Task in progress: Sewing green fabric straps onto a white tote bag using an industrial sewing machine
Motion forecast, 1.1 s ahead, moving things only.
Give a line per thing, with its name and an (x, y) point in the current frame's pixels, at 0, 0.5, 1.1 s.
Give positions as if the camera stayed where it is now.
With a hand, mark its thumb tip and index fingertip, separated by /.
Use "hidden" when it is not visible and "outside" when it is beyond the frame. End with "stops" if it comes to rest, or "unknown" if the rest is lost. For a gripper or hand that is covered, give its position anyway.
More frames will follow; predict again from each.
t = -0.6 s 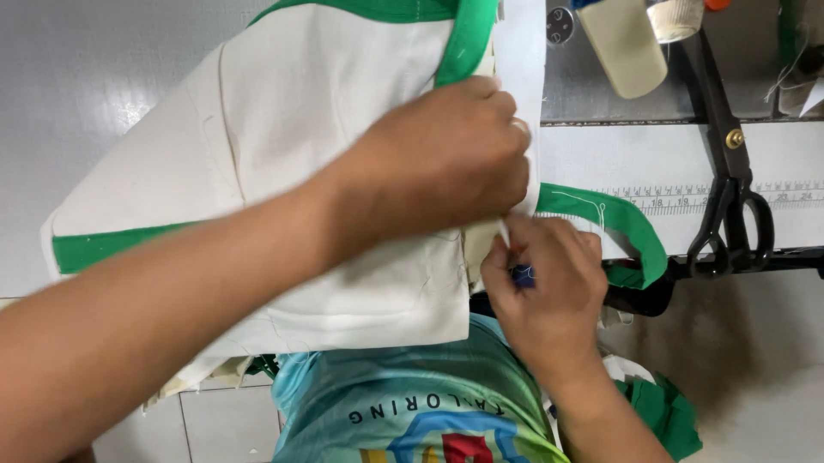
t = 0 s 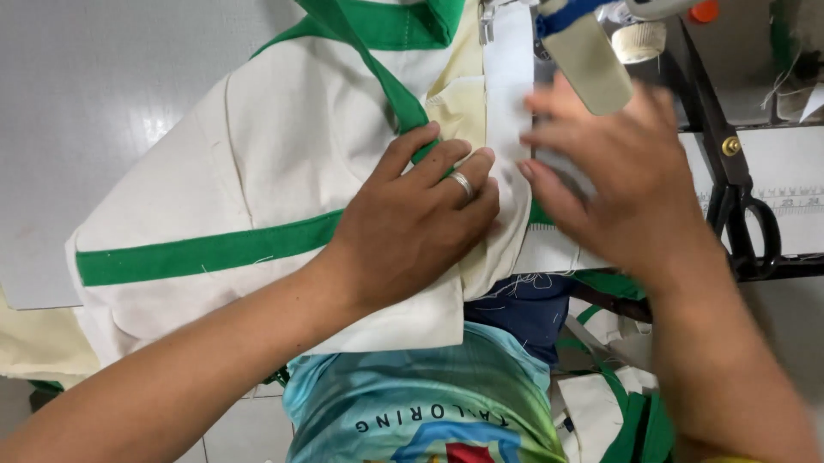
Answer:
white tote bag with green straps: (322, 180) (316, 179) (312, 156)
left hand: (500, 209)/(488, 186) (488, 226)/(482, 163) (487, 197)/(484, 111)
right hand: (527, 177)/(523, 142) (504, 152)/(491, 90) (508, 121)/(508, 60)

